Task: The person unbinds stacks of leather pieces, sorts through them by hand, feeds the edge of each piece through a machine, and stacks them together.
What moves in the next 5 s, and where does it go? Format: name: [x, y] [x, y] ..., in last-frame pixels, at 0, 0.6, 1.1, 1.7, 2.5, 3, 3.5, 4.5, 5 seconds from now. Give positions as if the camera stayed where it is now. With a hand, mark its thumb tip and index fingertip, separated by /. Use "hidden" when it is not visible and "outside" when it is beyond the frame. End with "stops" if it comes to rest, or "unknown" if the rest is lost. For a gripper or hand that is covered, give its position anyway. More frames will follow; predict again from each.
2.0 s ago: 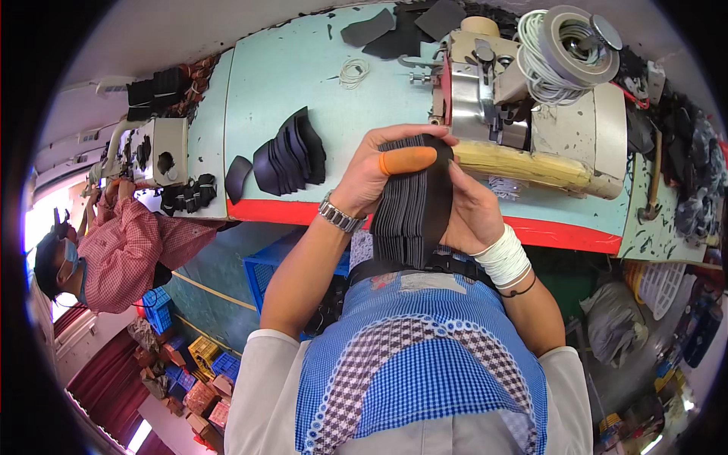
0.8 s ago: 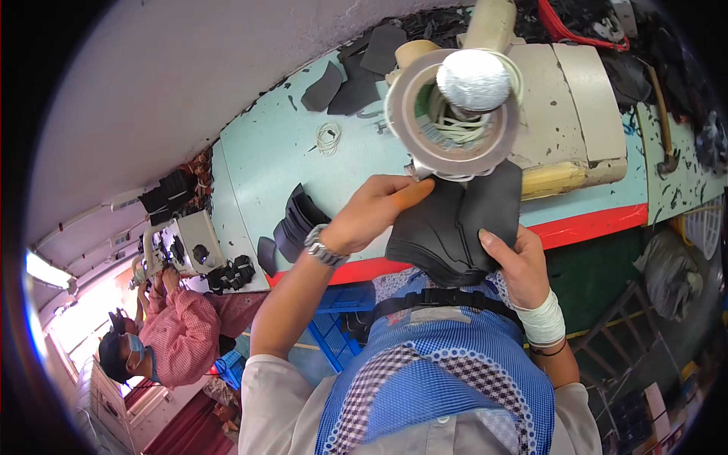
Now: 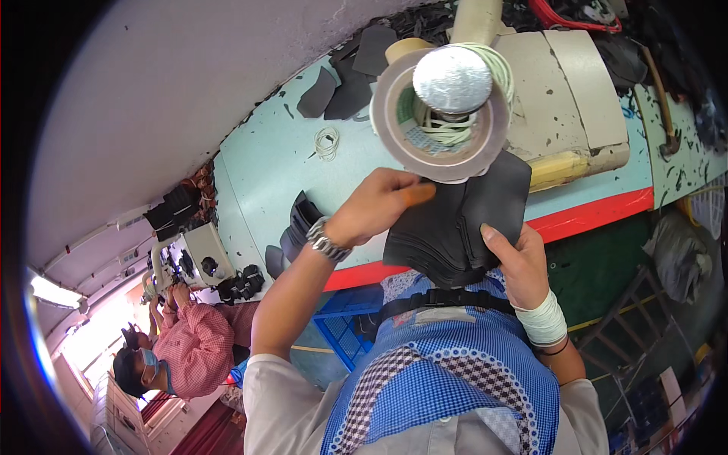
stack of black leather pieces: [457, 223] [461, 216] [465, 217] [464, 215] [471, 216] [477, 213] [482, 213] [492, 261] [485, 288]
left hand: [429, 187]/[432, 186] [431, 188]/[434, 174] [434, 199]/[439, 204] [430, 191]/[437, 181] [426, 201]/[425, 172] [431, 199]/[432, 185] [425, 202]/[432, 181] [458, 289]/[489, 216] [480, 250]/[487, 216]
right hand: [488, 229]/[478, 218] [489, 230]/[487, 214] [495, 228]/[491, 212] [490, 231]/[492, 210] [489, 232]/[501, 205] [496, 232]/[523, 198] [499, 233]/[529, 202] [545, 274]/[509, 236] [495, 294]/[495, 263]

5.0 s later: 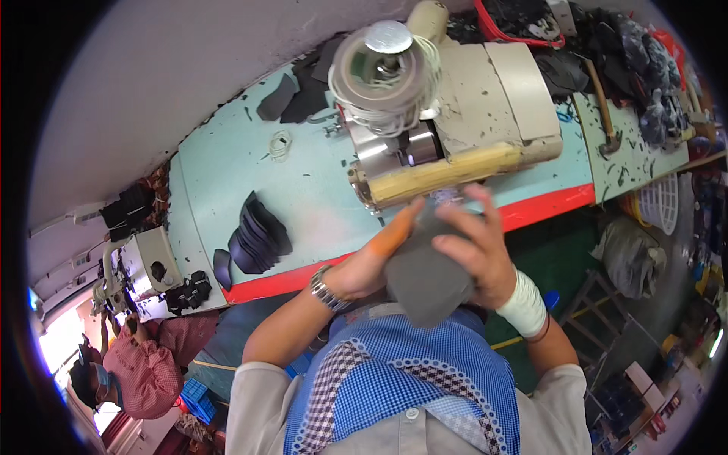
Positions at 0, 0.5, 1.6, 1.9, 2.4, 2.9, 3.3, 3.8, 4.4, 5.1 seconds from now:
stack of black leather pieces: [430, 264] [387, 258] [389, 219] [362, 224] [356, 225] [384, 243] [332, 251] [342, 243] [340, 247] [358, 243]
small bunch of black leather pieces: hidden hidden hidden hidden hidden hidden [454, 189] [417, 218] [487, 156] [517, 119]
left hand: [423, 223]/[429, 204] [379, 285]/[397, 216] [371, 183]/[377, 166] [358, 178]/[358, 171] [355, 176]/[359, 173] [369, 201]/[371, 174] [327, 239]/[323, 225] [380, 202]/[382, 211] [321, 202]/[329, 216] [318, 282]/[303, 178]
right hand: [440, 275]/[437, 234] [411, 273]/[369, 256] [407, 209]/[393, 210] [390, 210]/[370, 216] [388, 224]/[372, 219] [409, 221]/[399, 210] [483, 206]/[465, 173] [430, 236]/[418, 210] [487, 181]/[493, 150] [369, 276]/[346, 236]

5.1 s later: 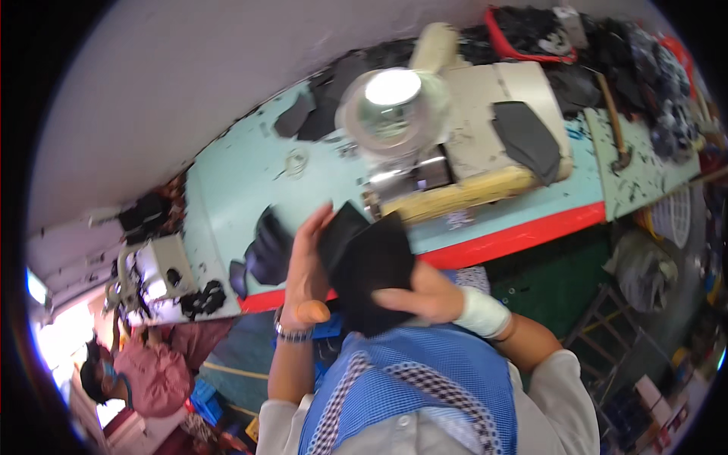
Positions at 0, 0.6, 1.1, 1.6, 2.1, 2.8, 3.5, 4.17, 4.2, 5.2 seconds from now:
stack of black leather pieces: [370, 267] [380, 279] [395, 243] [369, 261] [383, 263] [401, 264] [411, 260] [405, 271] [403, 271] [400, 256]
left hand: [331, 307]/[316, 202] [378, 296]/[391, 241] [387, 227]/[395, 210] [361, 211]/[363, 186] [362, 213]/[368, 178] [353, 234]/[367, 184] [364, 231]/[366, 178] [417, 252]/[416, 244] [412, 253]/[414, 246] [369, 206]/[376, 181]
right hand: [380, 300]/[357, 259] [421, 293]/[375, 276] [413, 267]/[406, 249] [392, 260]/[377, 263] [408, 247]/[394, 248] [419, 245]/[409, 236] [435, 235]/[425, 226] [531, 182]/[535, 139] [535, 177]/[534, 134] [419, 234]/[406, 226]

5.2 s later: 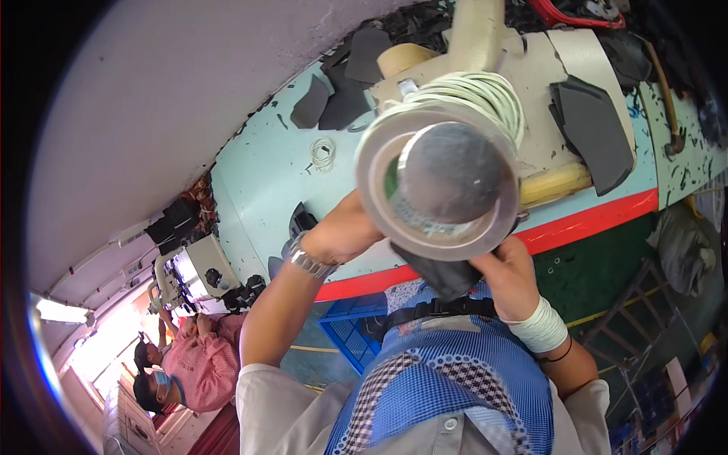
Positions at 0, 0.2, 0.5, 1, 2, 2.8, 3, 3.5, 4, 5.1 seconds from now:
stack of black leather pieces: [446, 271] [416, 273] [418, 280] [460, 255] [449, 266] [463, 267] [456, 264] [462, 267] [455, 265] [568, 287]
left hand: [408, 218]/[415, 181] [411, 193]/[415, 161] [408, 221]/[410, 177] [409, 201]/[421, 164] [415, 212]/[417, 173] [412, 220]/[414, 185] [419, 210]/[415, 185] [404, 227]/[406, 201] [417, 214]/[420, 193] [531, 307]/[566, 237]
right hand: [467, 245]/[452, 234] [448, 260]/[439, 257] [448, 265]/[435, 261] [475, 240]/[461, 228] [463, 260]/[450, 247] [480, 257]/[470, 238] [476, 260]/[467, 238] [474, 263]/[464, 248] [465, 273]/[456, 251] [564, 307]/[545, 251]

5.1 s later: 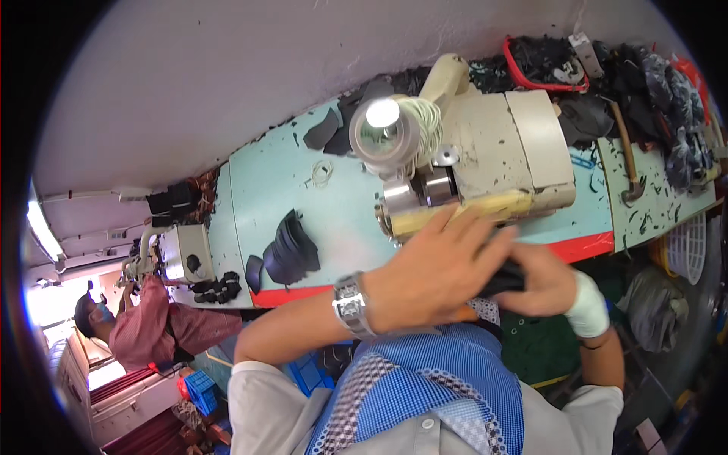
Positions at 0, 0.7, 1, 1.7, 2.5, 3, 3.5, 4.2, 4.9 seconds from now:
stack of black leather pieces: [503, 279] [410, 321] [397, 308] [361, 247] [345, 240] [336, 236] [429, 291] [365, 260] [341, 242]
left hand: [469, 295]/[497, 233] [405, 334]/[422, 291] [384, 318]/[408, 281] [399, 211]/[410, 206] [370, 226]/[394, 200] [377, 239]/[402, 213] [393, 280]/[404, 255] [383, 222]/[392, 207] [382, 234]/[402, 199]
right hand: [502, 300]/[482, 249] [436, 279]/[432, 263] [431, 287]/[418, 271] [453, 206]/[447, 177] [462, 216]/[458, 204] [479, 230]/[471, 217] [479, 222]/[484, 202] [452, 212]/[447, 176] [459, 217]/[456, 203]

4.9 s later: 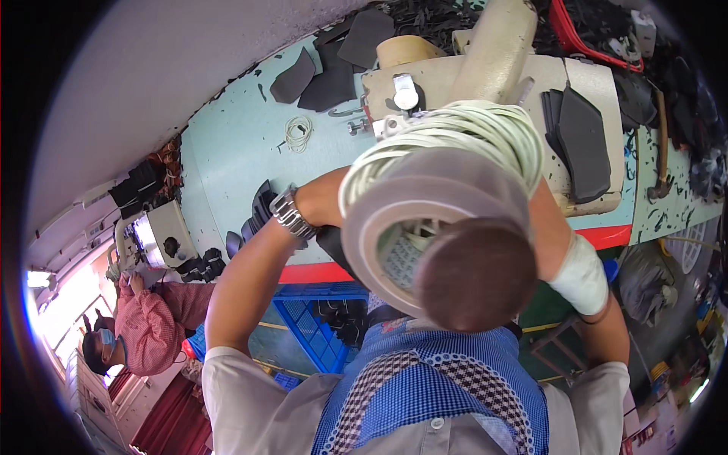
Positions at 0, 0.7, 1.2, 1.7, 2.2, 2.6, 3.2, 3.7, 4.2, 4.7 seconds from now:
stack of black leather pieces: [332, 245] [380, 248] [410, 249] [416, 274] [422, 302] [406, 268] hidden hidden hidden [413, 240]
black leather piece: hidden hidden [460, 216] [516, 232] [594, 125] [591, 131] [591, 136] [591, 136] [591, 136] hidden
black leather piece: hidden hidden hidden hidden hidden hidden [497, 211] [498, 212] [504, 241] [591, 125]
left hand: [385, 233]/[409, 179] [349, 219]/[367, 191] [373, 214]/[379, 194] [330, 227]/[328, 217] [399, 272]/[402, 275] [381, 237]/[385, 212] [360, 217]/[371, 188] [362, 219]/[375, 173] [355, 217]/[359, 185] [403, 207]/[400, 189]
right hand: [488, 223]/[486, 205] [553, 189]/[562, 174] [483, 212]/[483, 198] [512, 230]/[510, 211] [576, 158]/[595, 150] [571, 160]/[598, 140] [485, 229]/[487, 217] [498, 229]/[498, 206] [511, 245]/[508, 224] [577, 178]/[597, 160]

